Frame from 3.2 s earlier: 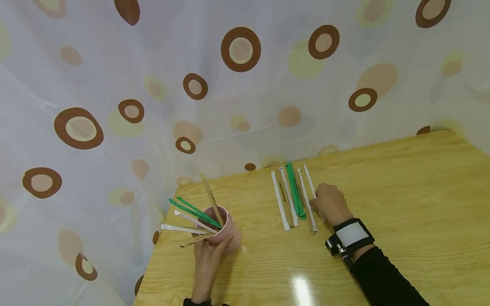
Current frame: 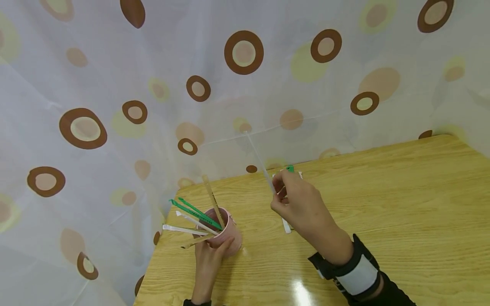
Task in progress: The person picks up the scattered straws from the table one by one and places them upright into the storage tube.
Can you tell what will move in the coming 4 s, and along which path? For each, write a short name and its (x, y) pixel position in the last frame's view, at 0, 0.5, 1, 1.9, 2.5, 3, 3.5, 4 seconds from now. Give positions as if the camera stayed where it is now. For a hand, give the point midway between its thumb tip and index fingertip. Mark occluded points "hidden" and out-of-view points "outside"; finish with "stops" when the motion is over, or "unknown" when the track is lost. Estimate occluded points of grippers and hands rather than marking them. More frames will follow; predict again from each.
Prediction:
white wrapped straw: (268, 177) (238, 209) (201, 212) (199, 222) stops
right hand: (280, 191) (248, 210) (219, 216) (229, 209) (299, 197) (316, 206) stops

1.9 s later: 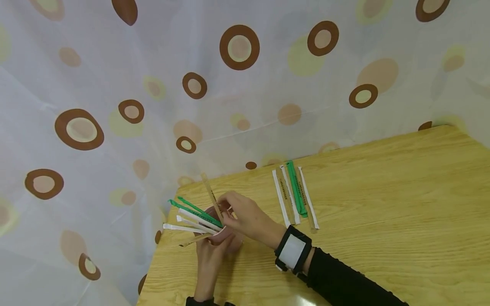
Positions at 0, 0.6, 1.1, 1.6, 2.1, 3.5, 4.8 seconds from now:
white wrapped straw: (309, 198) (308, 197) (312, 198) (316, 196) (314, 197) (305, 166) (289, 163)
right hand: (229, 206) (299, 192) (316, 201) (321, 202) (318, 203) (313, 178) (299, 178)

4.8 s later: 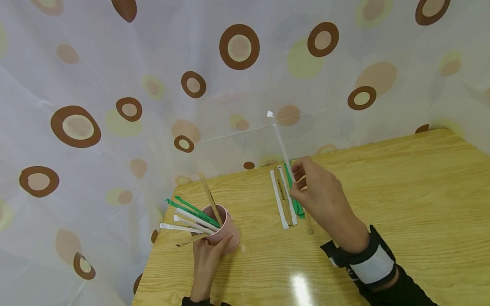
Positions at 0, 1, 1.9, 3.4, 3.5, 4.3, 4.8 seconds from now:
white wrapped straw: (288, 164) (244, 197) (202, 203) (186, 228) stops
brown wrapped straw: (308, 221) (308, 221) (308, 221) (302, 199) (306, 202) (305, 198) (304, 184)
right hand: (297, 178) (260, 208) (217, 212) (299, 189) (306, 192) (308, 203) (306, 185)

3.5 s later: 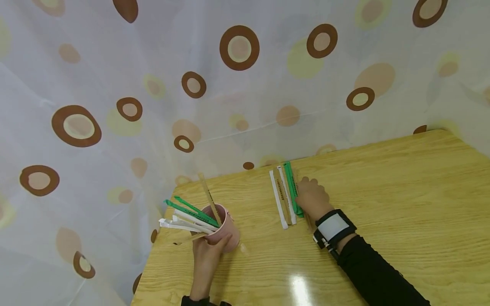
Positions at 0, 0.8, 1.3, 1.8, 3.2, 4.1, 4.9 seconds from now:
brown wrapped straw: (305, 201) (304, 197) (303, 183) (299, 166) (284, 154) (277, 158) (253, 179)
right hand: (305, 192) (307, 203) (305, 185) (304, 172) (294, 172) (288, 176) (261, 192)

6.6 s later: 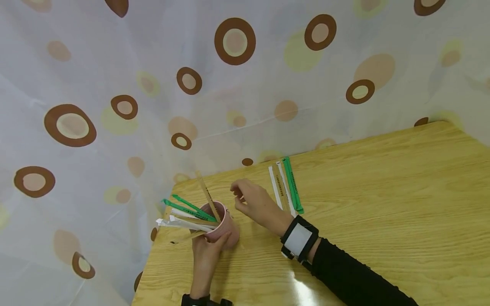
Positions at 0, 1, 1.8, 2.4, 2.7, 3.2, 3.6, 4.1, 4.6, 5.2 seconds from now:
green wrapped straw: (295, 185) (293, 184) (296, 179) (290, 162) (291, 159) (293, 153) (291, 151) (284, 148) (280, 146) (270, 151)
right hand: (241, 193) (302, 191) (302, 192) (298, 178) (299, 177) (301, 171) (298, 169) (293, 169) (291, 170) (284, 177)

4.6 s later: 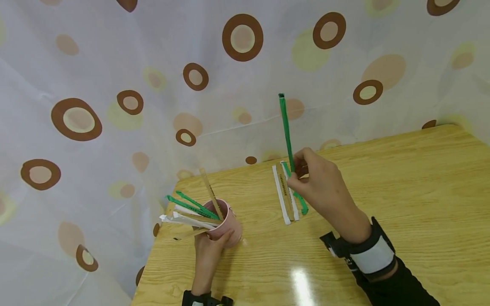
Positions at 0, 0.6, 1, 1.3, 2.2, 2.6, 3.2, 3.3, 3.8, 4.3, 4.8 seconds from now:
green wrapped straw: (289, 145) (279, 150) (261, 162) (248, 171) (218, 187) (208, 188) (200, 205) (205, 226) stops
right hand: (297, 170) (290, 177) (277, 188) (264, 194) (231, 200) (224, 203) (225, 204) (226, 203) (258, 188) (298, 188) (305, 195)

